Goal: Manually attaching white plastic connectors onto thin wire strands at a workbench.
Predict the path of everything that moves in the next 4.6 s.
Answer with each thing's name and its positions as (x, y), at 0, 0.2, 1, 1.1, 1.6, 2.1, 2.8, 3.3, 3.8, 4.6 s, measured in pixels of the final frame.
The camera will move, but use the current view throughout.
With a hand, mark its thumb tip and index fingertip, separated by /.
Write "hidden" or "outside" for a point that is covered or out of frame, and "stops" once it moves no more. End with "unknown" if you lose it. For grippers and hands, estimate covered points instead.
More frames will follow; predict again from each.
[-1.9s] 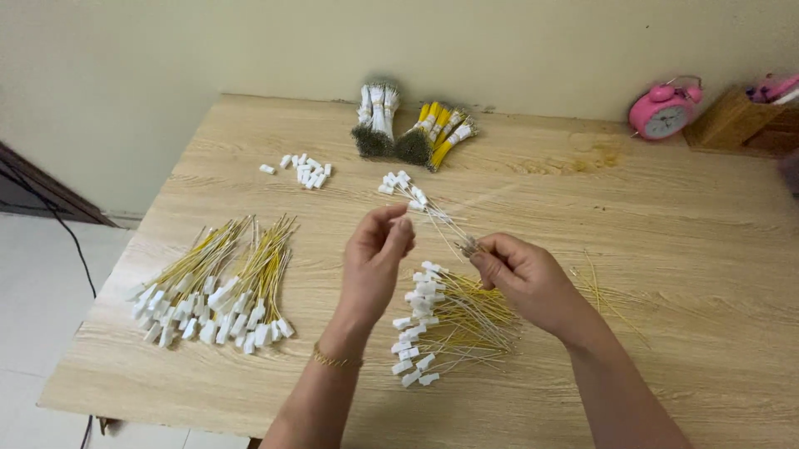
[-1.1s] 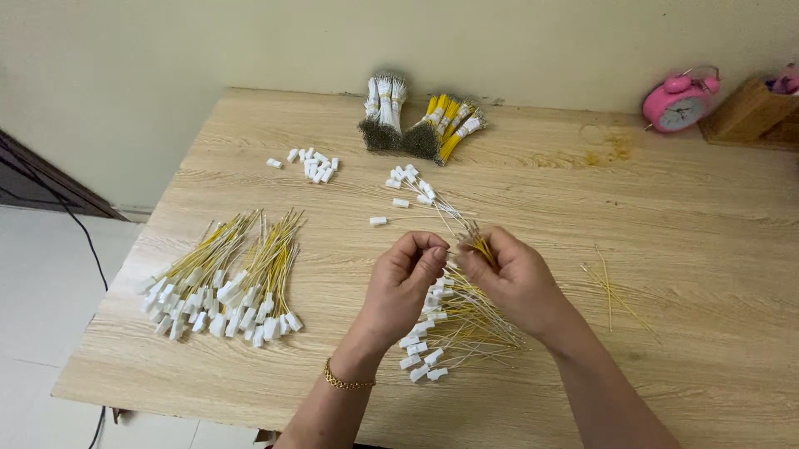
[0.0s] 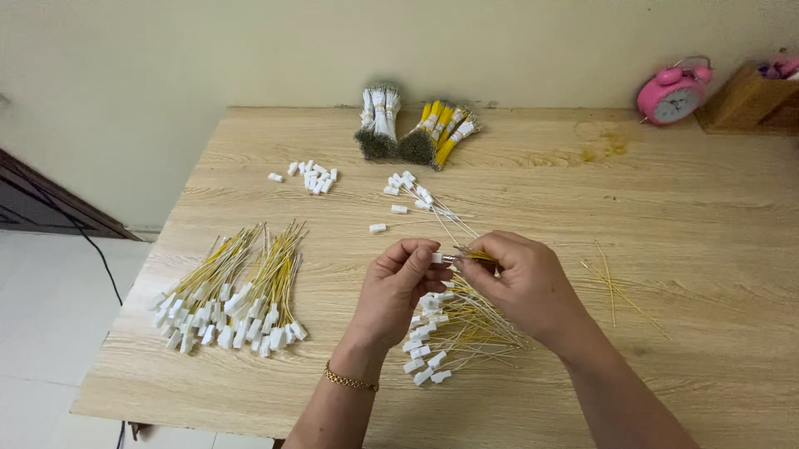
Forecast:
bunch of yellow wires: (477, 256) (477, 256) (469, 252) (469, 261) (483, 229) (471, 255) (478, 252) (472, 258) (471, 257) (517, 220)
white connector on wire: (377, 228) (377, 228) (377, 228) (384, 225) (407, 237) (438, 252) (432, 256) (437, 261) (444, 262) (436, 264)
left hand: (422, 249)/(435, 249) (429, 253)/(438, 253) (423, 241)/(424, 231) (396, 232)/(390, 215) (382, 227)/(385, 222) (435, 260)/(437, 249) (423, 252)/(433, 248) (420, 252)/(432, 252) (428, 253)/(440, 255) (407, 216)/(409, 204)
right hand: (464, 265)/(470, 263) (459, 269)/(470, 270) (463, 263)/(479, 274) (464, 268)/(482, 288) (478, 237)/(472, 228) (453, 264)/(452, 259) (457, 257)/(459, 257) (455, 266)/(457, 260) (459, 267)/(463, 269) (510, 224)/(505, 226)

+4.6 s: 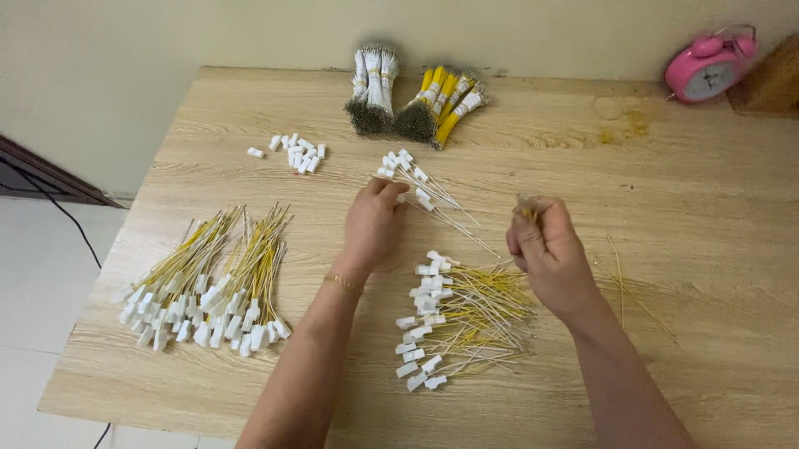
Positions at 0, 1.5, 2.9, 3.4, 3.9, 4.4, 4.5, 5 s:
bunch of yellow wires: (527, 213) (486, 269) (489, 277) (490, 271) (476, 261) (491, 241) (487, 244) (482, 254)
white connector on wire: (402, 197) (435, 266) (440, 284) (446, 279) (441, 260) (435, 257) (435, 257) hidden
white connector on wire: hidden (425, 208) (425, 208) (425, 208) (425, 208) (419, 195) (419, 198) (435, 251)
left hand: (403, 203)/(405, 189) (422, 262)/(428, 260) (422, 281)/(440, 270) (429, 275)/(447, 267) (429, 242)/(437, 231) (422, 210)/(425, 204) (420, 210)/(422, 202) (426, 248)/(439, 249)
right hand: (519, 218)/(513, 219) (458, 279)/(458, 272) (466, 291)/(471, 286) (471, 283)/(474, 282) (472, 276)/(477, 285) (483, 247)/(484, 252) (480, 253)/(480, 256) (463, 262)/(463, 254)

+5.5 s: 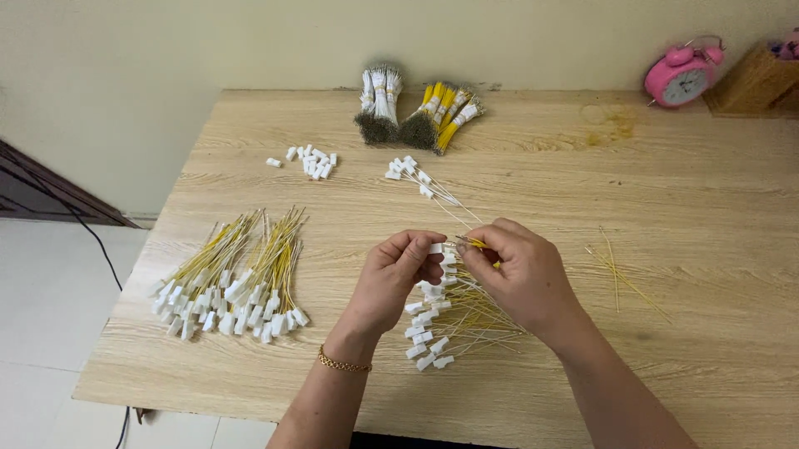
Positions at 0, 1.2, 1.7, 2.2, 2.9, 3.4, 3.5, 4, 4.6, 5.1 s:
bunch of yellow wires: (477, 243) (469, 250) (479, 216) (474, 232) (483, 242) (487, 244) (485, 247) (476, 240) (469, 248) (474, 243)
white connector on wire: (426, 191) (427, 191) hidden hidden (445, 245) (439, 246) (443, 247) stops
white connector on wire: hidden hidden hidden hidden hidden hidden hidden hidden (424, 175) (426, 192)
left hand: (423, 238)/(443, 241) (417, 195)/(421, 189) (426, 201)/(424, 197) (440, 243)/(443, 240) (435, 241)/(442, 243) (425, 239)/(436, 238) (427, 240)/(438, 239) (430, 239)/(442, 239) (422, 175)/(422, 168) (426, 176)/(426, 173)
right hand: (464, 251)/(465, 246) (464, 258)/(470, 261) (475, 226)/(473, 230) (462, 241)/(464, 241) (464, 247)/(465, 243) (466, 252)/(469, 249) (463, 255)/(473, 253) (462, 248)/(467, 250) (467, 257)/(464, 253) (470, 250)/(471, 252)

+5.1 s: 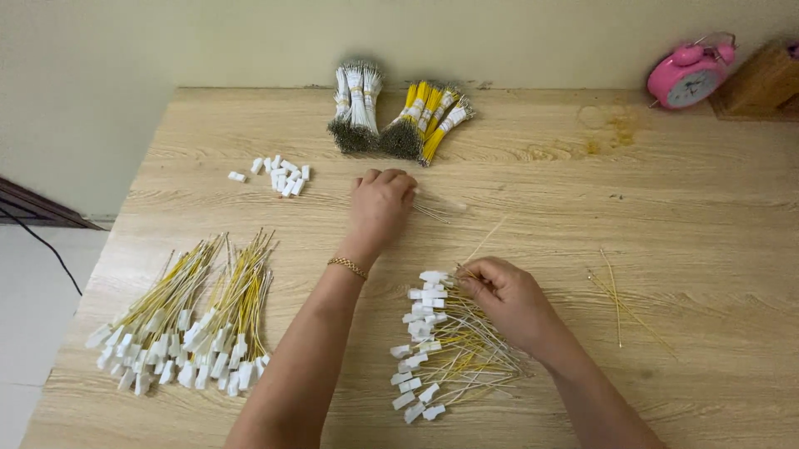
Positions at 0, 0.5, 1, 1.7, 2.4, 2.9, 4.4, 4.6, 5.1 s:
bunch of yellow wires: (464, 273) (478, 259) (469, 281) (467, 306) (473, 313) (470, 303) (470, 294) (470, 295) (477, 292)
white connector on wire: (433, 276) (440, 285) (436, 287) (433, 293) (437, 291) (443, 291) hidden hidden hidden
white connector on wire: (410, 214) (413, 241) (416, 274) (422, 291) (424, 299) (435, 296) hidden hidden hidden
white connector on wire: hidden hidden (369, 255) (369, 255) (369, 255) (369, 255) (438, 295) (435, 296) (425, 296)
left hand: (411, 192)/(411, 188) (420, 228)/(416, 217) (406, 278)/(413, 264) (412, 291)/(421, 280) (410, 291)/(424, 284) (421, 287)/(432, 282) (434, 290)/(442, 287) (426, 289)/(434, 285) (412, 289)/(423, 285)
right hand: (461, 282)/(461, 282) (474, 270)/(472, 265) (449, 291)/(445, 282) (447, 308)/(448, 295) (444, 312)/(445, 297) (451, 303)/(458, 297) (454, 298)/(456, 295) stops

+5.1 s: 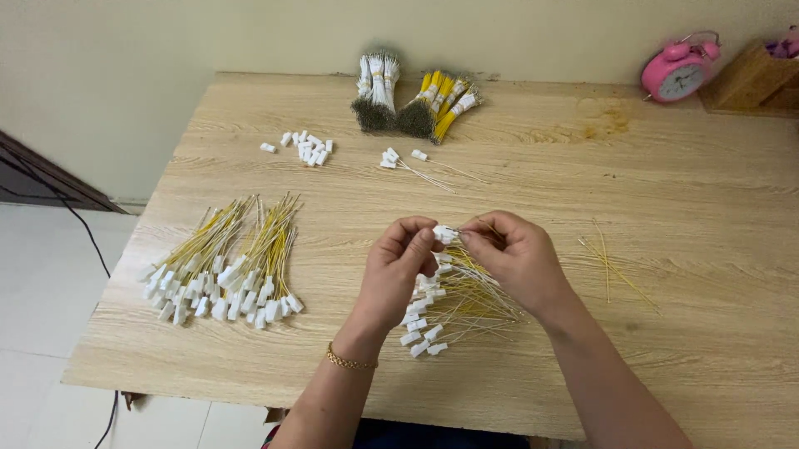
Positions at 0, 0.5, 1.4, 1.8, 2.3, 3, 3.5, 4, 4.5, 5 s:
white connector on wire: (438, 233) (435, 241) (441, 236) (455, 241) hidden hidden hidden hidden hidden hidden
white connector on wire: (419, 155) (419, 155) (419, 155) (419, 155) (419, 157) (423, 228) (436, 235) (439, 235) (441, 236) (453, 239)
left hand: (427, 231)/(436, 229) (418, 231)/(434, 236) (425, 225)/(439, 233) (444, 231)/(454, 240) (417, 162)/(417, 148) (429, 235)/(428, 224) (421, 234)/(430, 224) (422, 235)/(431, 224) (425, 235)/(434, 228) (439, 239)/(444, 232)

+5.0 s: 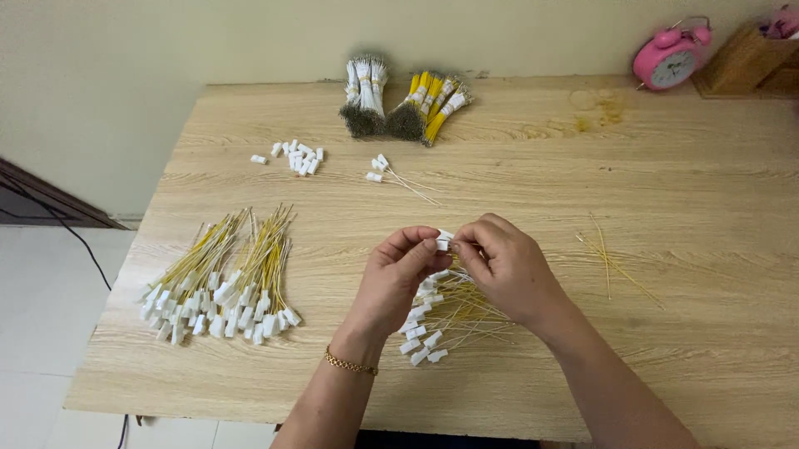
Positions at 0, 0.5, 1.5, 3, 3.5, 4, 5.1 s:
few loose yellow wires: (604, 257) (604, 257) (566, 223) (459, 208) (475, 220) (476, 229) (483, 231)
white connector on wire: (373, 177) (379, 176) (403, 169) hidden (430, 225) (431, 231) (442, 232)
left hand: (429, 244)/(435, 236) (379, 181)/(378, 172) (392, 175)/(396, 169) (438, 217)/(442, 227) (426, 228)/(429, 218) (425, 231)/(433, 220) (426, 230)/(437, 221)
right hand: (457, 246)/(461, 245) (452, 267)/(461, 263) (569, 235)/(570, 239) (462, 214)/(458, 221) (465, 227)/(466, 223) (463, 239)/(470, 233) (466, 242)/(471, 235)

